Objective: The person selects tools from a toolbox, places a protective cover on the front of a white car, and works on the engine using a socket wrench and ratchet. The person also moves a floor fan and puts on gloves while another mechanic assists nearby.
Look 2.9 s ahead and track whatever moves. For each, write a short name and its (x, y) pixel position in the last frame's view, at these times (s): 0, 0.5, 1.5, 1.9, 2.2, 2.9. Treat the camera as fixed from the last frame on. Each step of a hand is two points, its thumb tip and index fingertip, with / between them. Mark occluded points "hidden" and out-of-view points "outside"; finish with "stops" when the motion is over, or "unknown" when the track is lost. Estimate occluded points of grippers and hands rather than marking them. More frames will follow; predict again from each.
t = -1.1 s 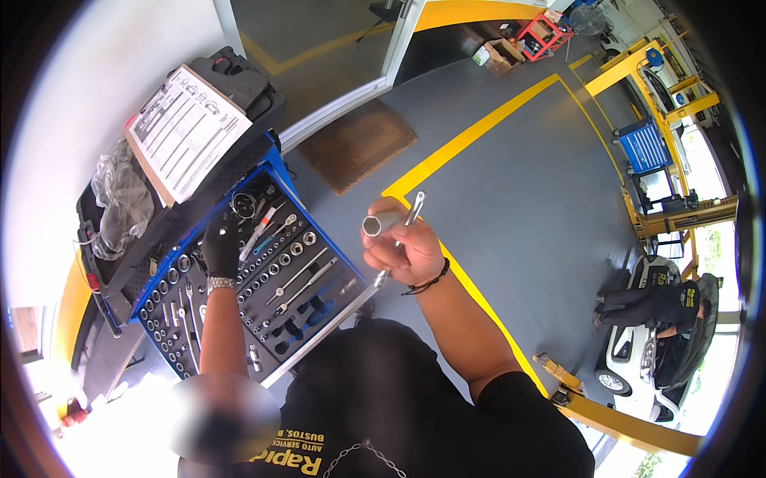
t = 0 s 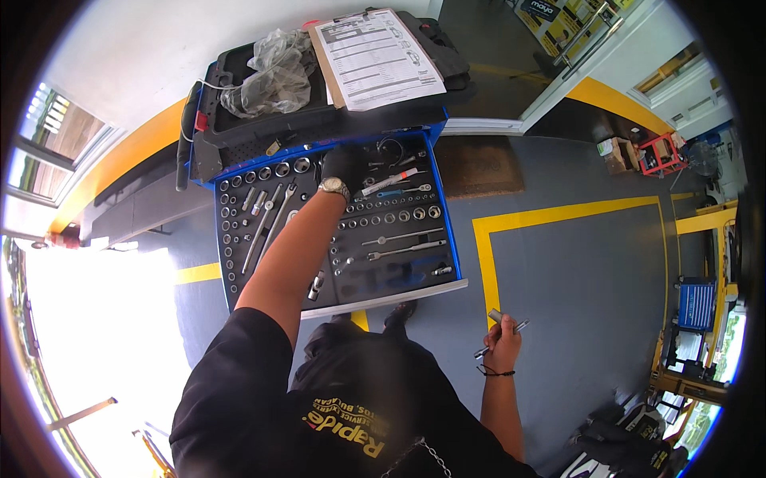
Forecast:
chrome socket and wrench bunch: (503, 329) (469, 374) (487, 341) (484, 339) (491, 340) (472, 319)
long metal spark plug socket: hidden (348, 169) (275, 214) (263, 219) (215, 289) (239, 288)
left hand: (359, 159)/(362, 153) (330, 163)/(338, 147) (244, 195)/(258, 170) (236, 223)/(234, 197) (213, 286)/(208, 284) (241, 289)/(237, 287)
right hand: (507, 315)/(496, 317) (475, 362)/(466, 361) (492, 328)/(483, 325) (487, 326)/(481, 323) (492, 325)/(489, 324) (465, 309)/(464, 302)

